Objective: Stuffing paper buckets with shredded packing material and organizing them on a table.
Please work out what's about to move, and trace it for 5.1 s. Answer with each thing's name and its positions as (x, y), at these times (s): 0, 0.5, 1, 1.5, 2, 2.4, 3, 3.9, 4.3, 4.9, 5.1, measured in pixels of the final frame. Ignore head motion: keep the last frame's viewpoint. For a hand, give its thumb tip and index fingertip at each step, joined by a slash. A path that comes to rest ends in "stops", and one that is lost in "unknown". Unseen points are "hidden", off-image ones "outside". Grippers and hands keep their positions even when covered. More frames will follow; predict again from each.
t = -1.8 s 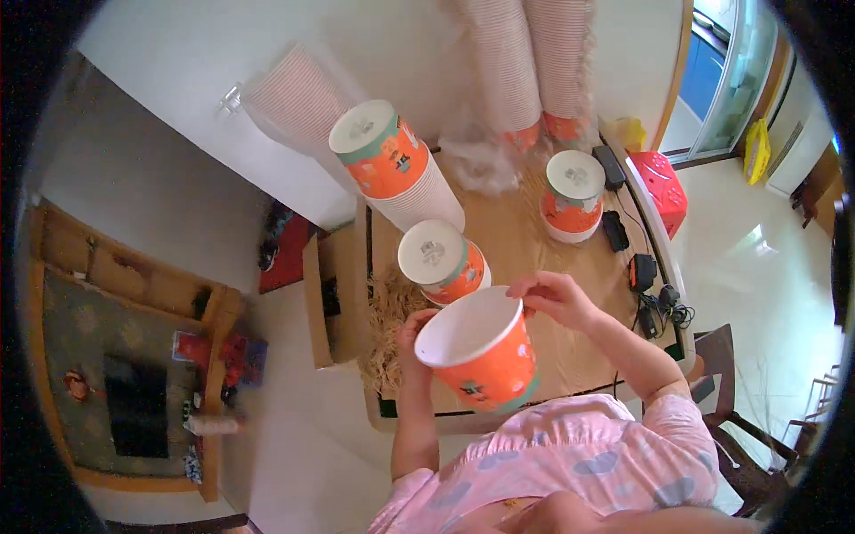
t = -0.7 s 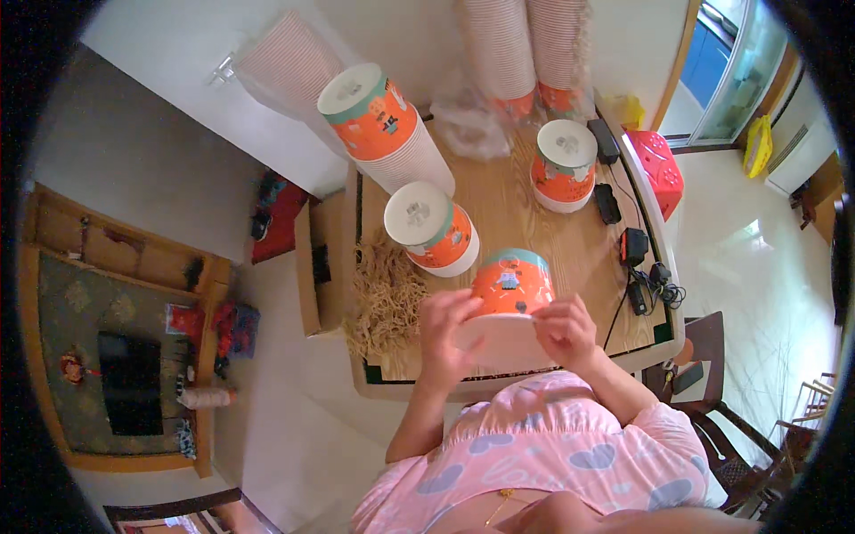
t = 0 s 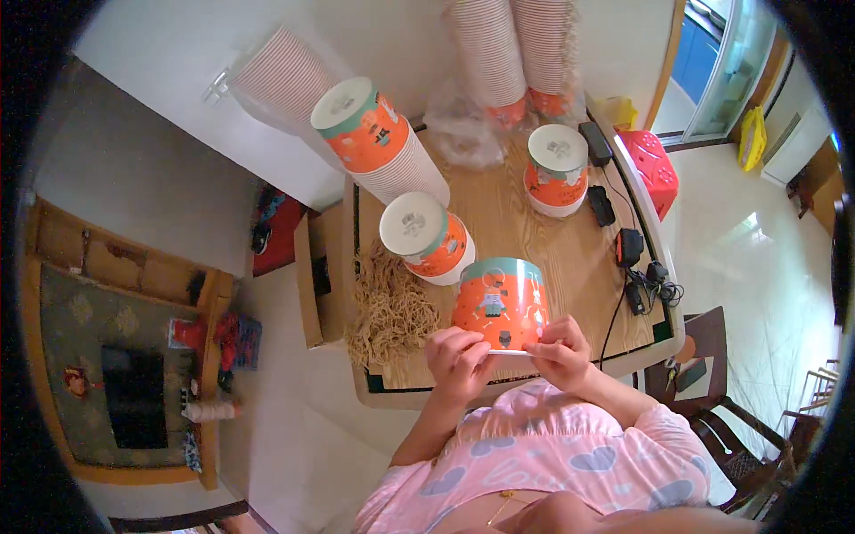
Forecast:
orange printed paper bucket: (500, 308) (510, 309) (511, 310) (510, 312) (518, 330) stops
piece of tan twine: hidden hidden hidden hidden hidden hidden (375, 289) (506, 340) (484, 348) stops
left hand: (497, 349)/(485, 345) (508, 339)/(492, 334) (506, 336)/(495, 330) (507, 334)/(497, 329) (462, 329)/(455, 325) (426, 330)/(423, 330) (351, 282)/(352, 282) (503, 343)/(504, 340) (480, 348)/(481, 345) (480, 344)/(481, 342) (484, 343)/(486, 340)
right hand: (531, 350)/(530, 349) (531, 344)/(526, 330) (532, 344)/(539, 334) (532, 344)/(533, 324) (531, 296)/(529, 287) (546, 283)/(544, 273) (585, 290)/(582, 282) (516, 346)/(509, 329) (584, 405)/(580, 405) (583, 418)/(574, 417) (577, 415)/(570, 415)

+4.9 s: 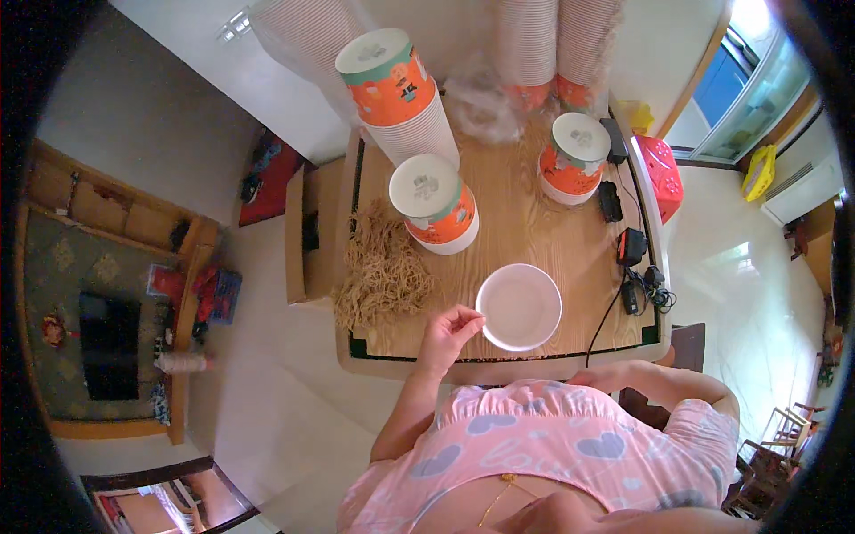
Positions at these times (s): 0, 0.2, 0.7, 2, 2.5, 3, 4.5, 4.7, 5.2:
orange printed paper bucket: (518, 307) (518, 307) (518, 307) (500, 312) (497, 307) (497, 307) (493, 310) stops
piece of tan twine: (482, 322) (487, 323) (491, 319) (499, 292) (505, 320) (516, 316) (512, 282) (513, 286) (515, 290)
left hand: (479, 320)/(480, 318) (484, 319)/(485, 316) (485, 316)/(488, 314) (501, 301)/(500, 292) (504, 318)/(492, 310) (506, 319)/(505, 317) (506, 283)/(504, 284) (505, 287)/(502, 288) (505, 289)/(505, 291)
right hand: (570, 407)/(560, 406) (565, 404)/(556, 403) (569, 388)/(567, 389) (534, 301)/(537, 286) (512, 328)/(509, 324) (524, 313)/(526, 314) (526, 278)/(525, 276) (525, 288)/(526, 285) (524, 290)/(526, 288)

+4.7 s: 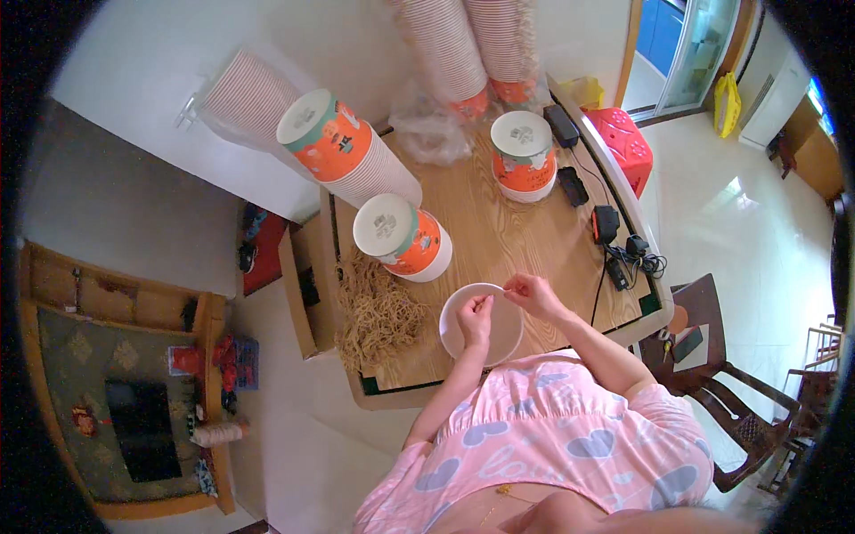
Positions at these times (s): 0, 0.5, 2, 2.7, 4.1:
orange printed paper bucket: (482, 326) (482, 325) (481, 326) (480, 327) (498, 340)
right hand: (507, 294)/(509, 290) (507, 295)/(509, 293) (507, 296)/(510, 293) (506, 287)/(503, 291) (500, 271)/(501, 272)

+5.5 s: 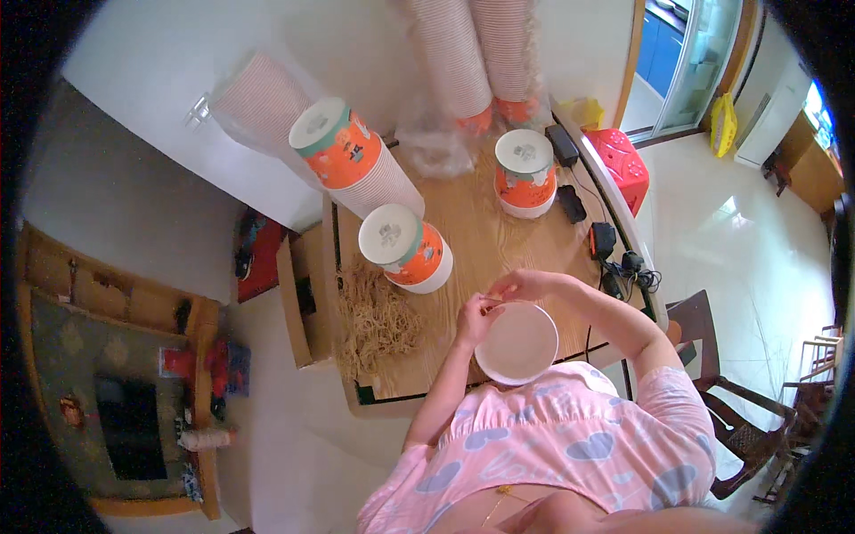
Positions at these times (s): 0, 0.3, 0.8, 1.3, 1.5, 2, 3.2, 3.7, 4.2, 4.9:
piece of tan twine: (496, 303) (501, 311) (527, 284) (509, 309) (521, 304) (516, 299) (496, 305) (506, 296) (504, 300) (500, 301)
left hand: (501, 308)/(498, 303) (506, 315)/(501, 311) (502, 317)/(498, 313) (500, 318)/(497, 314) (500, 317)/(498, 312) (501, 316)/(499, 311) (484, 314)/(485, 313) (500, 304)/(503, 303) (503, 297)/(504, 298) (498, 301)/(501, 300)
right hand: (503, 298)/(491, 290) (513, 313)/(512, 309) (545, 269)/(545, 267) (515, 309)/(512, 310) (523, 299)/(522, 300) (522, 287)/(534, 294) (510, 295)/(509, 293) (509, 285)/(512, 286) (508, 295)/(509, 293) (505, 301)/(501, 296)

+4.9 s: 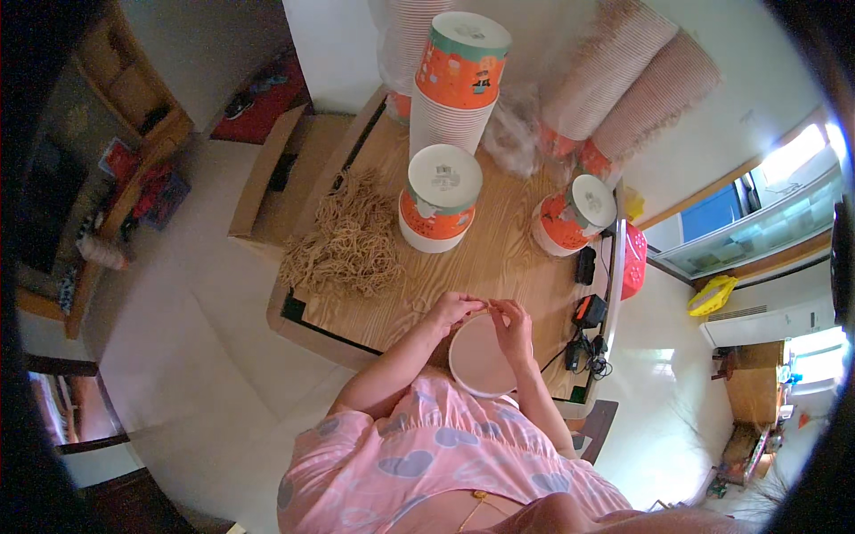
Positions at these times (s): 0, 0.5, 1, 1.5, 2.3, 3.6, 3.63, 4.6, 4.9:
left hand: (482, 304)/(484, 304) (483, 305)/(485, 304) (482, 304)/(482, 298) (481, 307)/(482, 295) (480, 305)/(482, 307) (474, 300)/(476, 301) (474, 300)/(476, 300) (467, 314)/(466, 309) (467, 308)/(465, 308)
right hand: (494, 309)/(494, 303) (494, 306)/(494, 303) (493, 311)/(491, 309) (491, 309)/(491, 308) (491, 311)/(493, 311) (489, 312)/(491, 311) (489, 313)/(491, 312) (478, 312)/(480, 300) (478, 314)/(481, 309)

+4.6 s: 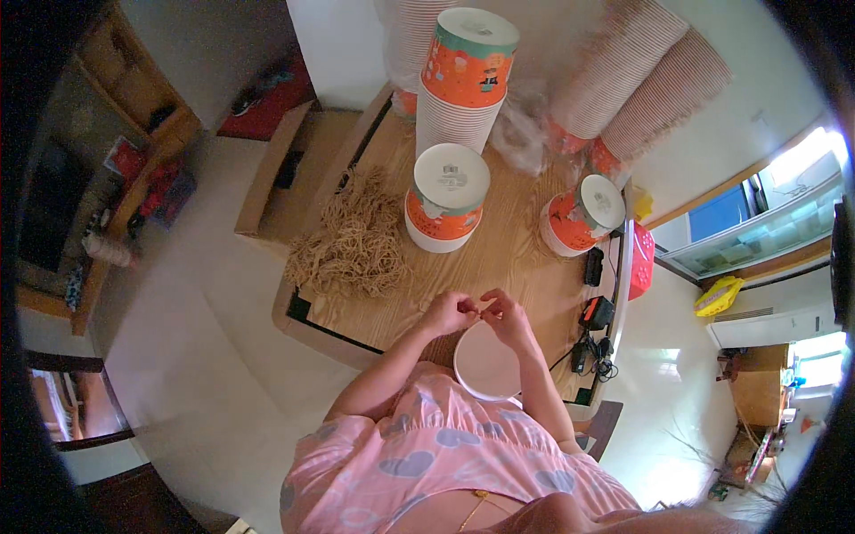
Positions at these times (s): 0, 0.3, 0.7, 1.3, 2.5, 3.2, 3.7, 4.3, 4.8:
orange printed paper bucket: (490, 359) (492, 363) (493, 362) (494, 362) (497, 358) (493, 359) (491, 357) (494, 358) (495, 332)
left hand: (474, 314)/(472, 309) (473, 309)/(471, 309) (472, 305)/(475, 304) (475, 300)/(477, 301) (479, 294)/(477, 292) (483, 315)/(485, 311) (487, 304)/(486, 303) (474, 301)/(471, 299) (468, 296)/(470, 294)
right hand: (484, 313)/(487, 301) (484, 315)/(487, 309) (485, 310)/(487, 308) (483, 309)/(488, 308) (487, 299)/(487, 301) (493, 314)/(493, 317) (493, 308)/(493, 314) (508, 321)/(509, 317) (517, 368)/(514, 357)

